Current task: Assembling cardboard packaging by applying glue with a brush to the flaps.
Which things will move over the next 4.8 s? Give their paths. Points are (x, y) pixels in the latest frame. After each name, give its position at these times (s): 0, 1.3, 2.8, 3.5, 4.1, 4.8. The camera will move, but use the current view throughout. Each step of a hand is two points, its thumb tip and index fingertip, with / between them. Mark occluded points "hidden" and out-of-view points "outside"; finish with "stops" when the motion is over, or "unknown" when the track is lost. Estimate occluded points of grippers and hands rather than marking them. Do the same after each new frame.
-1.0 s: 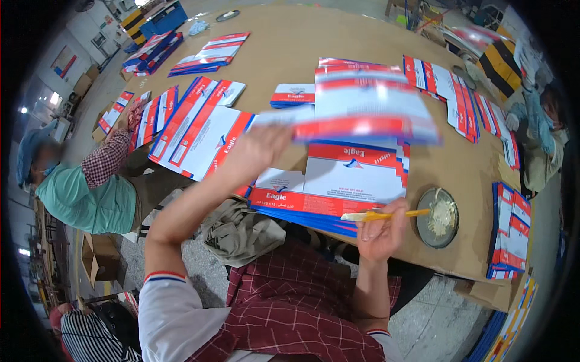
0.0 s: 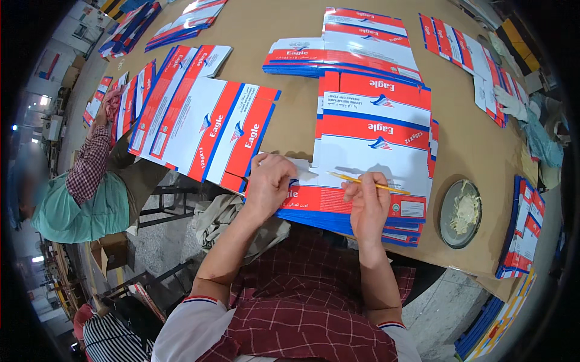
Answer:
yellow-handled glue brush: (372, 184) (345, 182) (347, 160) (408, 200) (421, 222) (370, 174)
flat red, white and blue Eagle carton: (365, 43) (365, 43) (365, 43) (368, 43) (373, 22) (379, 159)
left hand: (285, 174)/(291, 173) (286, 177)/(291, 179) (285, 178)/(291, 178) (306, 77)/(301, 46) (254, 36)/(265, 25) (295, 163)/(295, 148)
right hand: (373, 175)/(365, 179) (334, 180)/(336, 179) (346, 151)/(339, 163) (425, 194)/(412, 198) (424, 218)/(415, 217) (380, 169)/(368, 171)

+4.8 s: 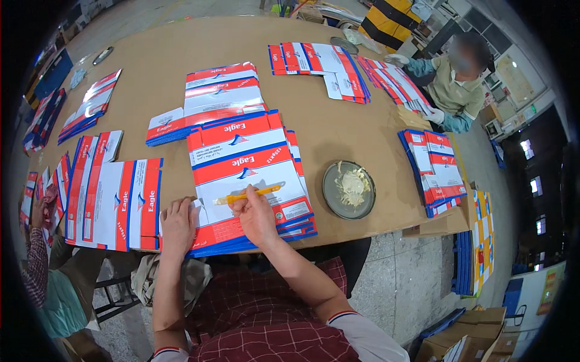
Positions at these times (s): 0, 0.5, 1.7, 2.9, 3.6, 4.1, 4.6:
yellow-handled glue brush: (247, 195) (253, 195) (233, 222) (230, 231) (233, 216) (344, 189) (369, 194)
flat red, white and blue Eagle carton: (246, 179) (238, 177) (231, 179) (232, 180) (232, 181) (241, 184) (249, 183)
left hand: (190, 211)/(186, 199) (190, 219)/(193, 201) (191, 226)/(187, 229) (191, 225)/(188, 228) (188, 226)/(185, 228) (182, 226)/(179, 230) (181, 224)/(181, 226)
right hand: (254, 186)/(245, 193) (261, 187)/(254, 192) (222, 222)/(226, 227) (219, 229)/(220, 231) (226, 211)/(223, 221) (346, 180)/(334, 182) (366, 189)/(362, 192)

